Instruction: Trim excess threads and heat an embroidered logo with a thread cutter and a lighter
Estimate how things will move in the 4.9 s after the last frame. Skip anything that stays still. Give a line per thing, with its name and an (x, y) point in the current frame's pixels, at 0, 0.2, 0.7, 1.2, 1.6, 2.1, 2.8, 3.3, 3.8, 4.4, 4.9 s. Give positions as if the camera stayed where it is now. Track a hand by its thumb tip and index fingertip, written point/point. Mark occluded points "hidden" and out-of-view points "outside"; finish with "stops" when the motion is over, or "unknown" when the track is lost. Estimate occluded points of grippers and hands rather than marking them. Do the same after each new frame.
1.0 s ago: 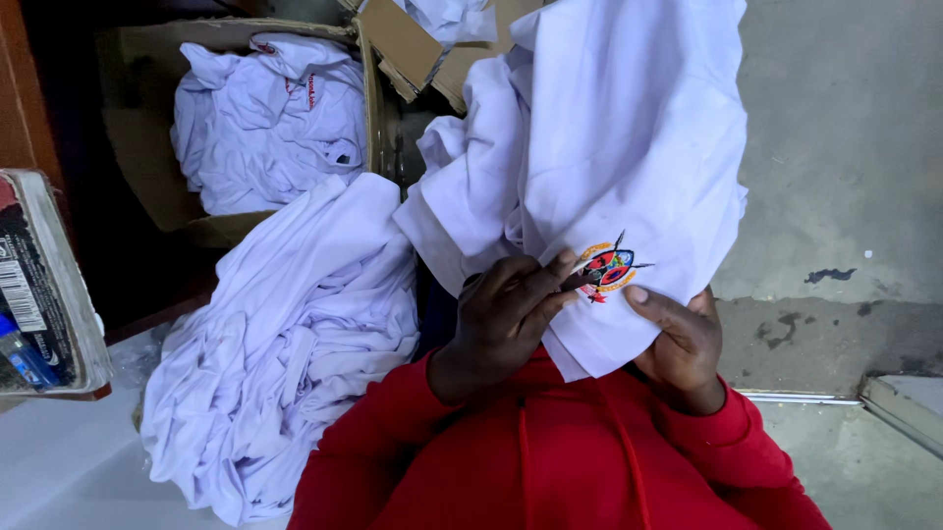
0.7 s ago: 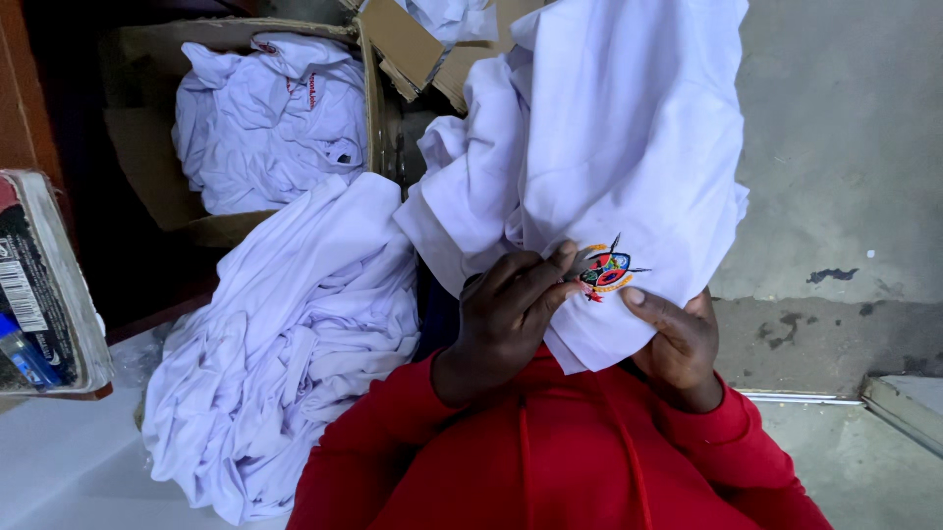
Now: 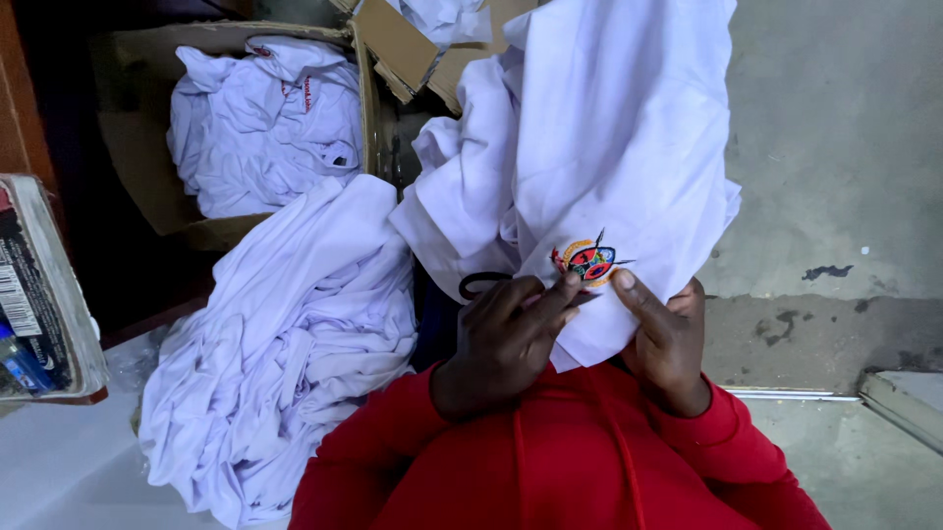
white shirt with embroidered logo: (619, 174) (609, 177) (609, 178) (614, 173) (612, 170) (617, 156) (593, 157) (599, 155) (611, 155) (607, 153) (602, 159)
pink thread cutter: (572, 294) (530, 273) (424, 224) (462, 181) (458, 223) (264, 259) outside outside stops
blue lighter: (19, 362) (19, 362) (19, 362) (19, 362) (19, 362) (19, 362) outside outside (574, 264) (548, 263) (551, 268)
left hand: (568, 306)/(578, 274) (558, 294)/(540, 242) (465, 224)/(456, 175) (507, 181)/(513, 142) (513, 238)/(521, 190) (359, 226)/(322, 188) outside outside (576, 281)/(589, 269) (540, 237)/(549, 291) (537, 250)/(557, 289)
right hand: (615, 271)/(617, 253) (602, 276)/(605, 259) (579, 318)/(595, 243) (612, 316)/(608, 244) (625, 313)/(619, 229) (653, 277)/(655, 225) (601, 257)/(610, 213) (602, 266)/(605, 224) (648, 244)/(642, 220) (632, 263)/(626, 224) (613, 267)/(616, 218)

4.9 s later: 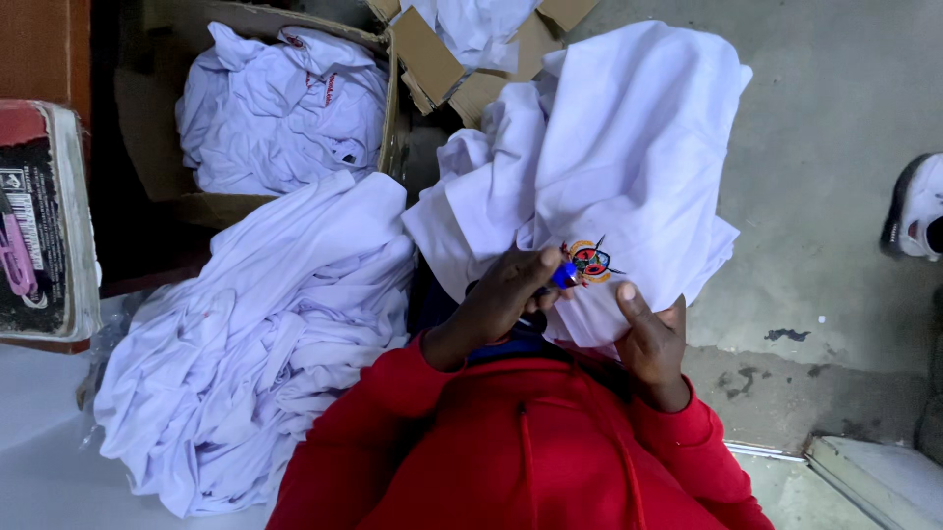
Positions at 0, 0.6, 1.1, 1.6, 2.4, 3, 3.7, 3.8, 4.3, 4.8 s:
white shirt with embroidered logo: (626, 180) (621, 177) (627, 178) (626, 174) (661, 160) (631, 181) (630, 168) (632, 162) (633, 151) (637, 157)
blue lighter: (561, 275) hidden hidden hidden (518, 234) (569, 293) (562, 198) (561, 206) (502, 214) (554, 265)
white embroidery backing sheet: hidden hidden hidden hidden hidden (611, 333) (656, 296) (646, 282) (609, 250) (673, 221)
left hand: (556, 253)/(566, 295) (560, 234)/(559, 275) (563, 229)/(543, 277) (580, 242)/(557, 279) (548, 266)/(540, 245) (599, 290)/(585, 284) (568, 215)/(572, 204) (575, 219)/(574, 210) (541, 228)/(537, 215) (589, 261)/(587, 258)
right hand: (623, 279)/(631, 235) (602, 289)/(596, 254) (604, 289)/(594, 255) (608, 285)/(599, 247) (715, 252)/(689, 217) (549, 387)/(584, 346) (622, 260)/(624, 204) (633, 254)/(637, 204) (615, 242)/(630, 226) (563, 295)/(615, 247)

